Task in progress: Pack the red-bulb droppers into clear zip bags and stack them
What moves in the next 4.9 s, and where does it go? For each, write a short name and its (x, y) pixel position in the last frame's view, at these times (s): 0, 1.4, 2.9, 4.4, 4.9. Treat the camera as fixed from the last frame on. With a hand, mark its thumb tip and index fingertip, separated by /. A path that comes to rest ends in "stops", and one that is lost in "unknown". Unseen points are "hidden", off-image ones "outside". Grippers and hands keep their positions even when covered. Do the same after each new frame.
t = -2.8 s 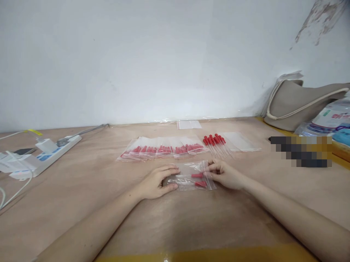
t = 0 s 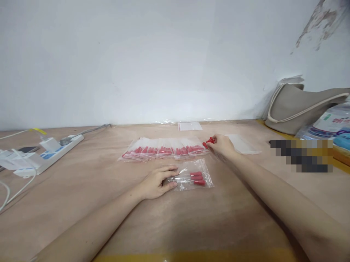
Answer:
red-bulb dropper: (214, 145) (205, 163) (189, 171) hidden hidden
red-bulb dropper: hidden hidden (216, 142) (190, 168) (190, 172)
right hand: (210, 143)/(211, 143) (208, 162)/(212, 160) (215, 133)/(215, 129) (198, 163)/(200, 169) (199, 166)/(202, 170)

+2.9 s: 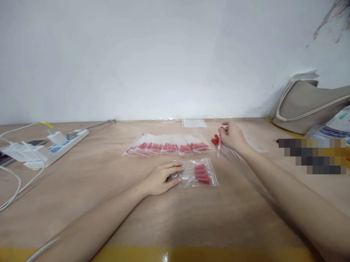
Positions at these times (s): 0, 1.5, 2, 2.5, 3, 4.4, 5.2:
red-bulb dropper: (220, 140) (193, 165) (194, 169) stops
right hand: (220, 130)/(220, 126) (202, 161)/(204, 167) (203, 164)/(206, 168) (203, 164)/(207, 173) (201, 167)/(201, 172) (201, 166)/(207, 172) (201, 166)/(205, 169)

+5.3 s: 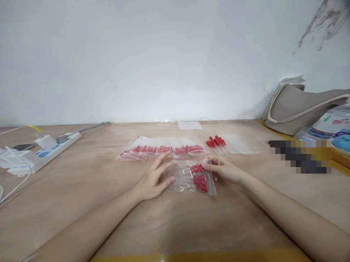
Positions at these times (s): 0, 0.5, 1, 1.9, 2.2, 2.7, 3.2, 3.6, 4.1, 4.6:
clear zip bag: (193, 178) (202, 144) stops
clear zip bag: hidden hidden (241, 145) (175, 181) (182, 180) stops
red-bulb dropper: hidden hidden hidden hidden hidden (216, 143) (227, 141) (210, 164) (211, 165) (203, 165)
left hand: (172, 178)/(177, 164) (172, 178)/(177, 166) (172, 178)/(177, 170) (156, 163)/(159, 153) (176, 187)/(180, 173) (177, 190)/(181, 174) (178, 189)/(181, 172) (177, 190)/(180, 173) (177, 190)/(180, 173) (178, 189)/(180, 170)
right hand: (202, 166)/(205, 169) (212, 141)/(213, 141) (229, 145)/(235, 146) (182, 195)/(184, 195) (202, 151)/(200, 149) (210, 139)/(212, 140) (232, 133)/(237, 128) (215, 154)/(218, 153) (217, 153)/(219, 152) (208, 160)/(210, 160)

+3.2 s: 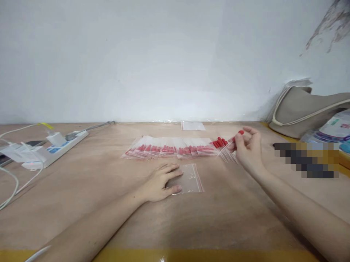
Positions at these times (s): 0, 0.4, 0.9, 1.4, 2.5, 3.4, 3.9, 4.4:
clear zip bag: (184, 179) (184, 179) (183, 178) (183, 177) (186, 174) (189, 173) (189, 176) (190, 176)
red-bulb dropper: (231, 142) (213, 164) (213, 165) (206, 165) (197, 172) (188, 176) stops
left hand: (181, 188)/(184, 171) (180, 188)/(183, 172) (180, 188)/(183, 172) (181, 188)/(183, 169) (177, 181)/(182, 169) (179, 183)/(183, 172) (176, 180)/(180, 174) (176, 180)/(180, 175)
right hand: (236, 134)/(240, 129) (218, 155)/(221, 153) (220, 154)/(222, 153) (211, 161)/(213, 160) (199, 174)/(203, 171) (200, 176)/(199, 176) (217, 142)/(217, 143) (211, 145)/(213, 146)

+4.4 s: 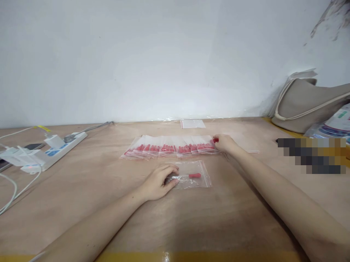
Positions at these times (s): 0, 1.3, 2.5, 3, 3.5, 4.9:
red-bulb dropper: (220, 145) (213, 161) (189, 172) stops
red-bulb dropper: hidden hidden hidden hidden (222, 143) (190, 170)
left hand: (177, 180)/(180, 175) (178, 180)/(184, 173) (179, 180)/(184, 167) (178, 180)/(184, 170) (179, 181)/(184, 170) (180, 181)/(185, 166)
right hand: (212, 142)/(213, 144) (219, 149)/(221, 152) (200, 170)/(205, 165) (220, 144)/(220, 147) (215, 144)/(218, 146) (198, 171)/(192, 171)

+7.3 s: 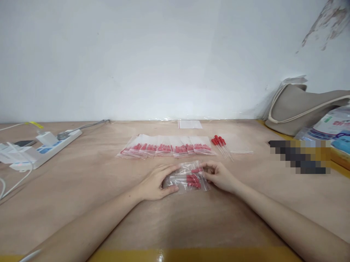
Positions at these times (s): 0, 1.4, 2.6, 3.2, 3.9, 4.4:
red-bulb dropper: hidden (226, 144) (210, 161) (190, 170) (185, 169) (184, 168)
right hand: (198, 172)/(196, 172) (222, 141)/(224, 141) (212, 158)/(218, 157) (197, 171)/(192, 168) (194, 169)/(201, 168) (196, 170)/(194, 172)

